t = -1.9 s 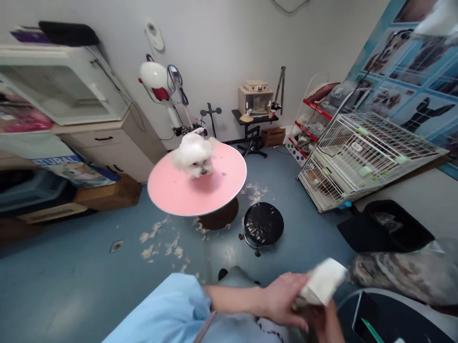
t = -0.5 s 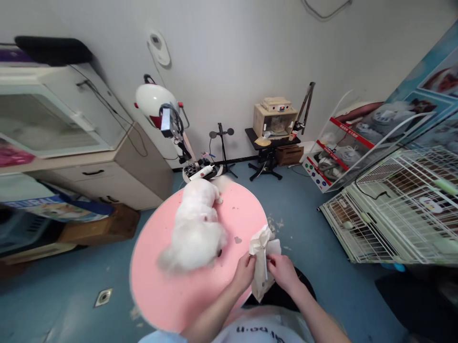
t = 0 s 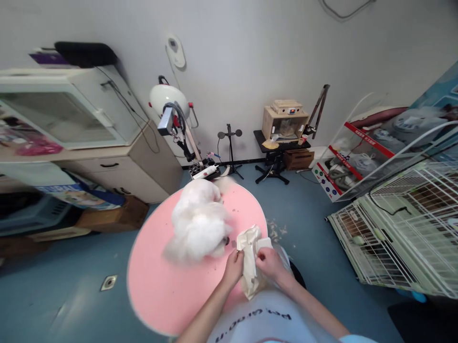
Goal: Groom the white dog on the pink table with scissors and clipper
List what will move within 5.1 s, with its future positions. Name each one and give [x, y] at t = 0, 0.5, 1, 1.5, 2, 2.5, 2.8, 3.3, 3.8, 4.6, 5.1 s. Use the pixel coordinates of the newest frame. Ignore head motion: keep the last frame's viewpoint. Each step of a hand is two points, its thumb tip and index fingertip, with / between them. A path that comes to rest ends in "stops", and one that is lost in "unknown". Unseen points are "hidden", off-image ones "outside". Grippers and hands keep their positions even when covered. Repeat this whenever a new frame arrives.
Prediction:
cream wet wipes pack: [250, 260] [257, 244] [246, 226] [243, 232] stops
white wet wipe: hidden hidden [274, 211] [246, 238] [247, 256] [242, 277] [241, 280] [260, 262] [227, 246] [214, 265] [211, 250]
small white dog: [198, 222] [198, 222] [198, 222] [198, 222] [162, 224] [160, 224] [161, 224] [173, 230] [176, 241] [181, 235] [180, 225]
right hand: [260, 259]/[258, 263] [263, 244]/[266, 246] [280, 205]/[279, 211] [251, 228]/[246, 230] [245, 244]/[243, 246] [240, 265]/[239, 268] [239, 268]/[237, 269] [256, 249]/[254, 251] [211, 257]/[211, 260] [212, 259]/[214, 265] [198, 275]/[197, 277]

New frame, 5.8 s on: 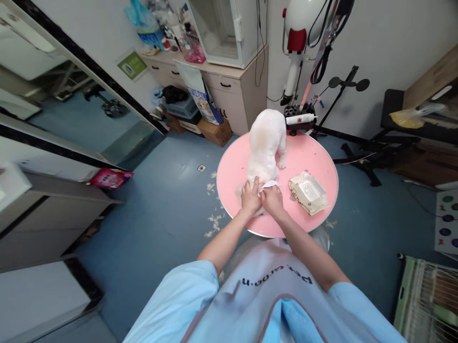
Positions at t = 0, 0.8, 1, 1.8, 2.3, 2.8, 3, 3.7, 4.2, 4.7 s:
left hand: [260, 192]/[256, 178] [264, 196]/[257, 181] [267, 199]/[257, 181] [268, 200]/[257, 181] [272, 198]/[261, 177] [270, 196]/[259, 175] [270, 195]/[259, 176] [272, 193]/[264, 175] [272, 196]/[263, 176] [270, 198]/[261, 177]
right hand: [262, 192]/[261, 192] [262, 194]/[261, 195] [263, 195]/[262, 197] [266, 194]/[264, 195] [269, 186]/[267, 187] [271, 186]/[269, 190] [271, 188]/[267, 190] [270, 185]/[267, 190] [270, 188]/[269, 192] [269, 190]/[267, 191]

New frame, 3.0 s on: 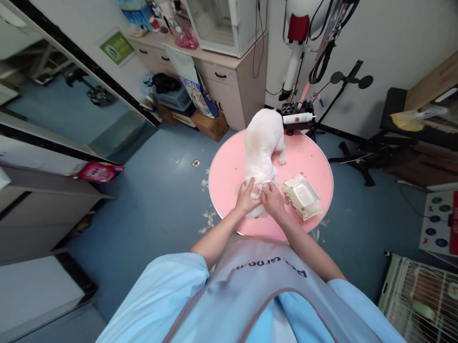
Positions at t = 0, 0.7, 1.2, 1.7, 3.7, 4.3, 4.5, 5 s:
white wet wipe: [266, 185] [266, 185] [266, 187] [266, 191] hidden [271, 197] [257, 184] [258, 195]
left hand: [263, 200]/[252, 179] [266, 198]/[257, 179] [265, 201]/[256, 180] [263, 203]/[255, 181] [257, 189]/[255, 182] [254, 193]/[246, 176] stops

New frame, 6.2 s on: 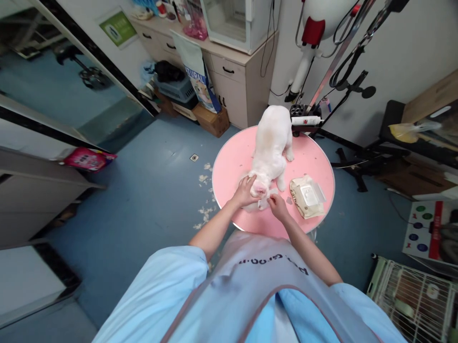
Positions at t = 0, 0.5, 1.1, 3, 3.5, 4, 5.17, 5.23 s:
white wet wipe: [266, 200] [261, 201] [264, 202] [265, 189] [277, 201] hidden [269, 206] [276, 194]
left hand: [260, 199]/[256, 176] [259, 197]/[254, 176] [258, 198]/[252, 175] [262, 197]/[256, 175] [270, 189]/[263, 173] [256, 188]/[257, 168] [263, 189]/[259, 166] [264, 190]/[259, 166]
right hand: [268, 198]/[267, 202] [265, 196]/[262, 198] [267, 196]/[266, 200] [265, 194]/[261, 192] [279, 194]/[275, 194] unknown

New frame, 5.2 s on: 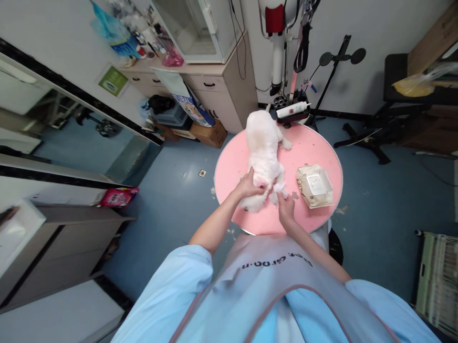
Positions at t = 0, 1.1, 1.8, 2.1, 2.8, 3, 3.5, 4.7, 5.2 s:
white wet wipe: [278, 192] [273, 190] [273, 198] [278, 202] [282, 203] [284, 204] [271, 188] [275, 195] [272, 193]
left hand: [264, 191]/[254, 168] [270, 196]/[260, 172] [264, 199]/[256, 172] [262, 198]/[253, 173] [263, 196]/[254, 171] [264, 197]/[255, 172] [270, 194]/[257, 172] [274, 196]/[262, 174] [272, 193]/[261, 172]
right hand: [278, 195]/[275, 195] [271, 199]/[271, 198] [273, 198]/[269, 195] [287, 202]/[287, 207] [293, 208]/[290, 211] [294, 201]/[294, 206] [272, 192]/[267, 191] [274, 199]/[275, 192] [272, 195]/[274, 188]

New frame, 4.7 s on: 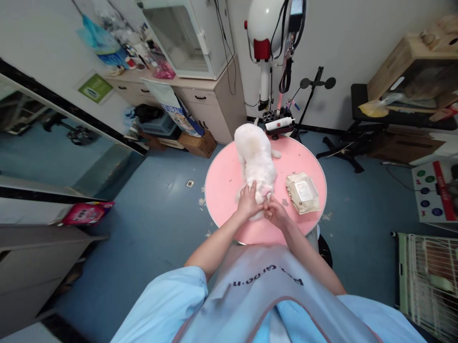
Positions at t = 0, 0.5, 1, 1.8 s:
white wet wipe: [267, 201] [264, 199] [268, 196] [278, 211]
left hand: [265, 203]/[254, 181] [264, 200]/[253, 180] [257, 202]/[247, 179] [250, 194]/[242, 175]
right hand: [266, 206]/[267, 198] [264, 201]/[266, 195] [273, 194]/[273, 192] [290, 225]/[290, 220]

